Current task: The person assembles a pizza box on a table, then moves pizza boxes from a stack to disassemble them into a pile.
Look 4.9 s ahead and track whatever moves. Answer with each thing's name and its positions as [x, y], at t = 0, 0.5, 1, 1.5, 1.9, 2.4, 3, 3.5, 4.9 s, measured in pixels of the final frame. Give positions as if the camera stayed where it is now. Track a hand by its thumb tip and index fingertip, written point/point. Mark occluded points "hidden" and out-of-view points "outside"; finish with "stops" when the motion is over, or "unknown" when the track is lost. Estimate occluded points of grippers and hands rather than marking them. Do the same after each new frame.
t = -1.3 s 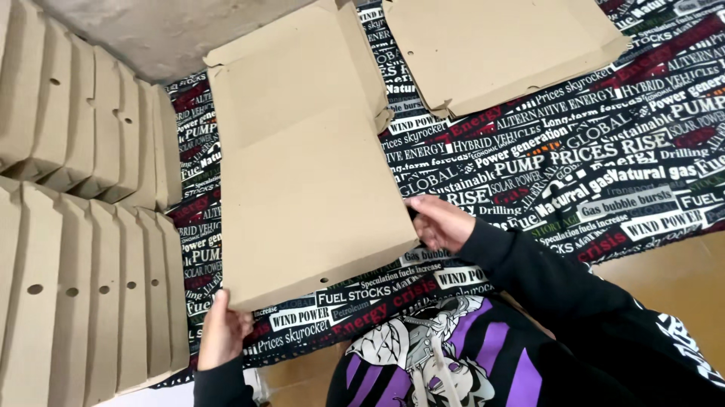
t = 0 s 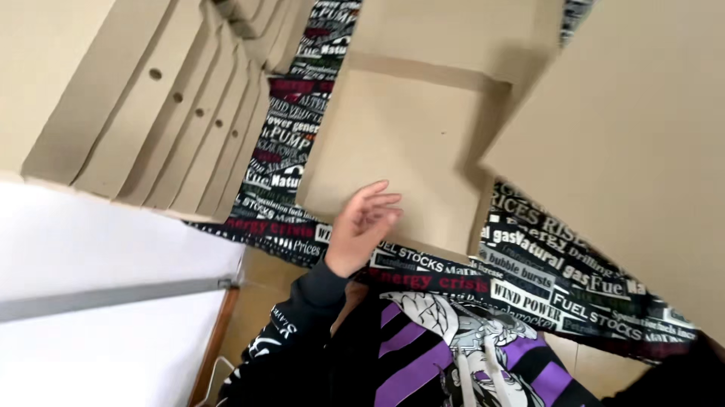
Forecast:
unfolded cardboard pizza box: [413, 113] [413, 113] [400, 157] [410, 143] [417, 154] [428, 139] [423, 139] [425, 130] [486, 2]
folded cardboard pizza box tray: [629, 170] [648, 164] [668, 157] [691, 150] stops
left hand: [394, 218]/[383, 183] [300, 204]/[294, 203] [316, 212]/[310, 212] [315, 226]/[297, 221] [311, 245]/[293, 251] [331, 211]/[309, 173] [332, 213]/[311, 179] [303, 211]/[283, 191] [385, 132]/[377, 115]

